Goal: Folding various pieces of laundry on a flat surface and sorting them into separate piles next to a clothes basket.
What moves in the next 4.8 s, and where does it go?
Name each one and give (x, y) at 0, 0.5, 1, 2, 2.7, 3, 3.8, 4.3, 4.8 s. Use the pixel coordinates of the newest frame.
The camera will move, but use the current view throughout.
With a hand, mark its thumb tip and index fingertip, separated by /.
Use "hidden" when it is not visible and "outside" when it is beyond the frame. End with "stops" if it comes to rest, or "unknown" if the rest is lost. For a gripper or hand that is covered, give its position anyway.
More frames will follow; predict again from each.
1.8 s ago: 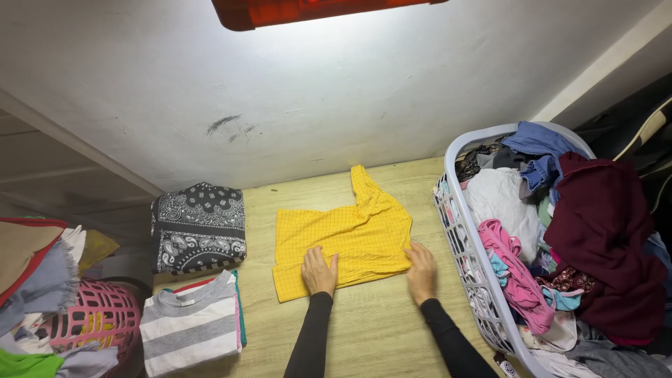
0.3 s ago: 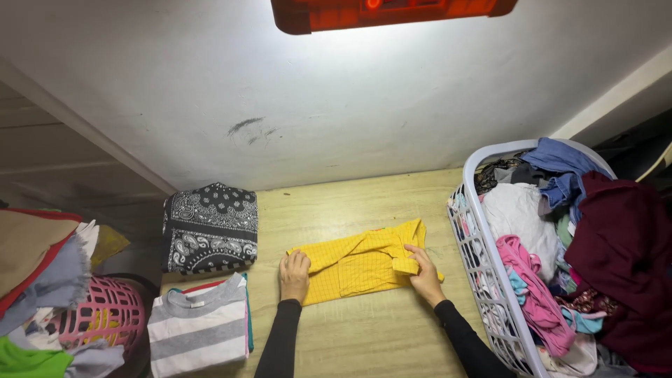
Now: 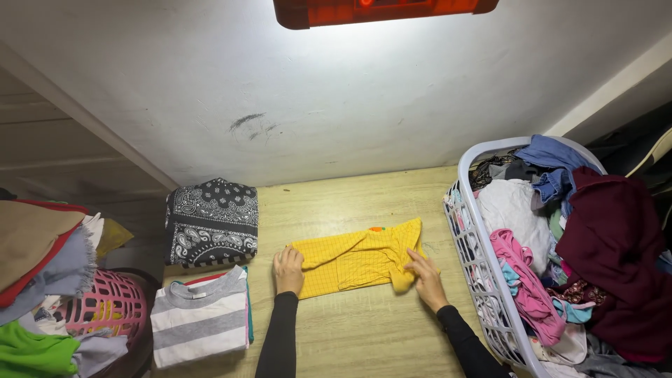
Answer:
yellow shirt with carrot patch: (353, 260) (356, 263) (353, 262) (361, 261) (357, 262) (363, 260) (368, 258) (366, 260) (376, 261)
left hand: (297, 262)/(302, 257) (334, 256)/(319, 234) (411, 304)/(392, 295) (353, 245)/(347, 252) (301, 261)/(278, 250) (310, 264)/(296, 267) (338, 257)/(337, 240) (347, 264)/(340, 242) (343, 269)/(336, 266)
right hand: (423, 274)/(410, 268) (391, 244)/(400, 223) (428, 262)/(411, 244) (420, 237)/(417, 227) (396, 240)/(412, 222) (334, 260)/(336, 237) (349, 258)/(353, 243) (356, 259)/(365, 236) (341, 256)/(350, 250)

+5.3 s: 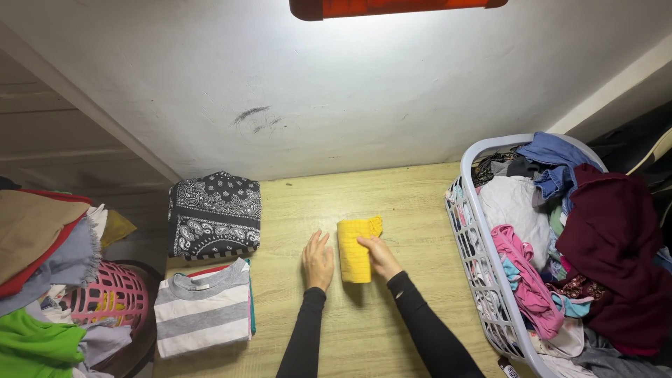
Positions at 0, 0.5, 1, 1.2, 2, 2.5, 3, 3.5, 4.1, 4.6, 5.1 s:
yellow shirt with carrot patch: (357, 250) (379, 250) (378, 248) (377, 249) (346, 247) (345, 250) (339, 242) (302, 253) (206, 310) (204, 309) (205, 302)
left hand: (329, 248)/(328, 237) (377, 252)/(365, 227) (379, 251)/(365, 228) (379, 252)/(365, 228) (337, 250)/(319, 228) (337, 253)/(323, 250) (332, 279)/(348, 254) (282, 251)/(273, 236) (182, 302)/(173, 304) (226, 294)/(190, 278) (353, 231)/(339, 210)
right hand: (359, 237)/(353, 235) (393, 234)/(386, 233) (386, 245)/(386, 227) (398, 239)/(394, 230) (443, 185)/(442, 183) (384, 231)/(382, 232) (352, 239)/(345, 235) (319, 256)/(314, 242) (227, 299)/(224, 296) (254, 280)/(255, 290) (475, 219)/(474, 213)

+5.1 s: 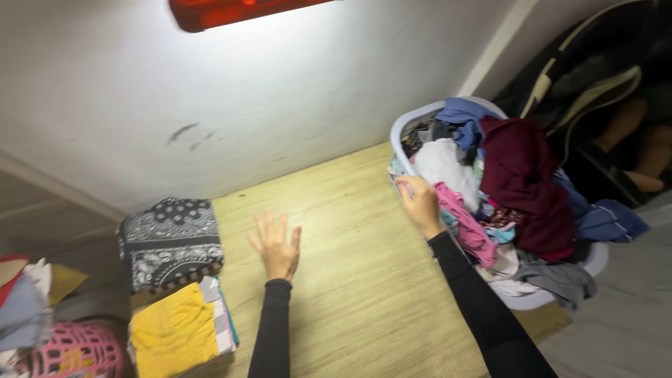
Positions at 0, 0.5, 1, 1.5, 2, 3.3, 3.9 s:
white t-shirt with rainbow print: (447, 170) (439, 163) (453, 155) (325, 189) (289, 228) (299, 229) (289, 254)
bunch of pastel and brown clothes: hidden hidden hidden (431, 190) (364, 221) (447, 185) (447, 185)
left hand: (297, 226)/(281, 211) (391, 203)/(378, 192) (423, 200)/(401, 177) (337, 221)/(332, 222) (305, 255)/(273, 256) (283, 249)/(273, 235) (315, 250)/(311, 256)
right hand: (401, 185)/(399, 180) (423, 179)/(432, 173) (497, 116)/(486, 111) (354, 119)/(330, 119) (362, 259)/(360, 208) (344, 270)/(337, 219) (329, 256)/(330, 258)

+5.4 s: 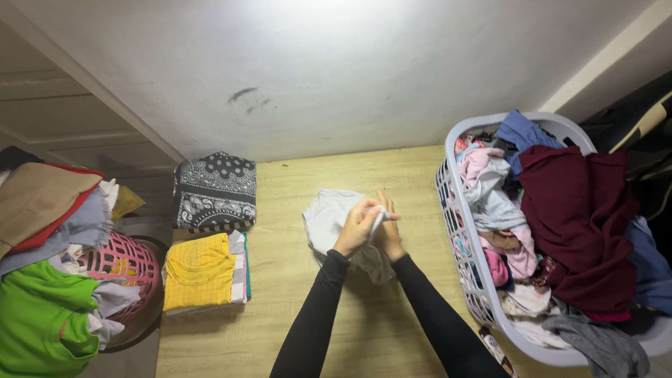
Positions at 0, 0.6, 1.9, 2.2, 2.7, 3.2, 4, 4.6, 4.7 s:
white t-shirt with rainbow print: (344, 229) (353, 250) (373, 256) (361, 249) (354, 226) (373, 232) (361, 245) (371, 249) (364, 254)
left hand: (374, 210)/(377, 210) (354, 220)/(352, 208) (353, 219)/(365, 237) (322, 209)/(346, 211) (354, 226)/(349, 211) (298, 219)/(305, 210) (333, 210)/(337, 208) (348, 233)/(364, 230) (334, 211)/(351, 239)
right hand: (365, 217)/(380, 192) (362, 221)/(363, 212) (410, 206)/(386, 202) (394, 212)/(391, 212) (387, 203)/(380, 211) (456, 181)/(452, 187) (374, 229)/(366, 216) (401, 190)/(385, 194) (395, 197)/(391, 191)

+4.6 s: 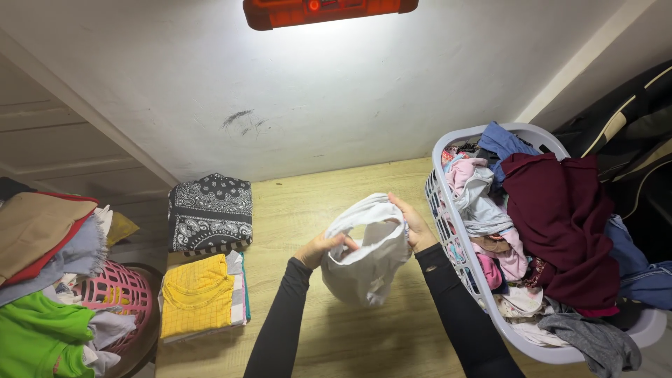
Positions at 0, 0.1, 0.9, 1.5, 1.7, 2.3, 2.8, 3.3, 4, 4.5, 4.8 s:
white t-shirt with rainbow print: (365, 252) (359, 257) (341, 214) (343, 194) (344, 189) (336, 211) (340, 232) (333, 236) (331, 236) (337, 233) (337, 233)
left hand: (342, 237)/(357, 234) (327, 216)/(346, 243) (287, 197)/(288, 193) (269, 196)/(260, 176) (271, 180)/(271, 173) (279, 266)/(277, 263) (311, 240)/(307, 231) (326, 235)/(305, 215) stops
right hand: (391, 193)/(376, 198) (386, 200)/(381, 194) (406, 183)/(408, 180) (444, 156)/(436, 149) (424, 152)/(420, 149) (412, 249)/(412, 232) (400, 216)/(394, 213) (378, 194)/(378, 199) (368, 210)/(372, 200) (400, 199)/(404, 205) (393, 199)/(393, 191)

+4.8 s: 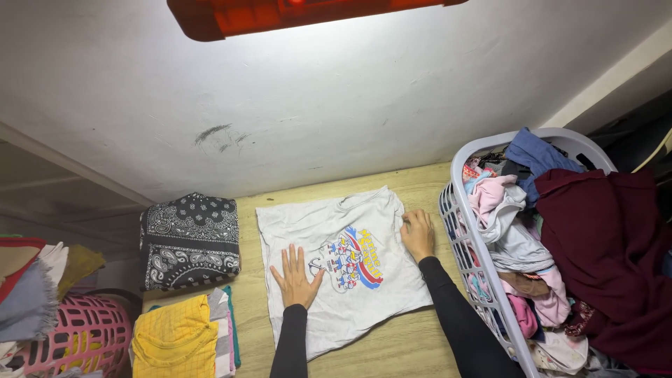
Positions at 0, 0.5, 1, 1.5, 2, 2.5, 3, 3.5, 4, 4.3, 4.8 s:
white t-shirt with rainbow print: (338, 266) (342, 264) (344, 266) (340, 266) (344, 262) (338, 265) (348, 262) (334, 182) (336, 232) stops
left hand: (323, 270)/(299, 246) (324, 270)/(300, 245) (325, 271)/(300, 245) (330, 263)/(307, 235) (336, 265)/(304, 231) (290, 226)/(271, 209) (281, 229)/(275, 230) (234, 202)/(218, 201) (277, 268)/(272, 265) (277, 289)/(275, 268) (332, 266)/(322, 242)
right hand: (403, 224)/(404, 215) (411, 213)/(410, 213) (418, 206)/(418, 206) (337, 248)/(325, 230) (343, 228)/(340, 204) (369, 242)/(377, 219) (403, 200)/(404, 202) (442, 164)/(444, 158) (419, 241)/(421, 240) (427, 255)/(426, 254) (359, 271)/(359, 244)

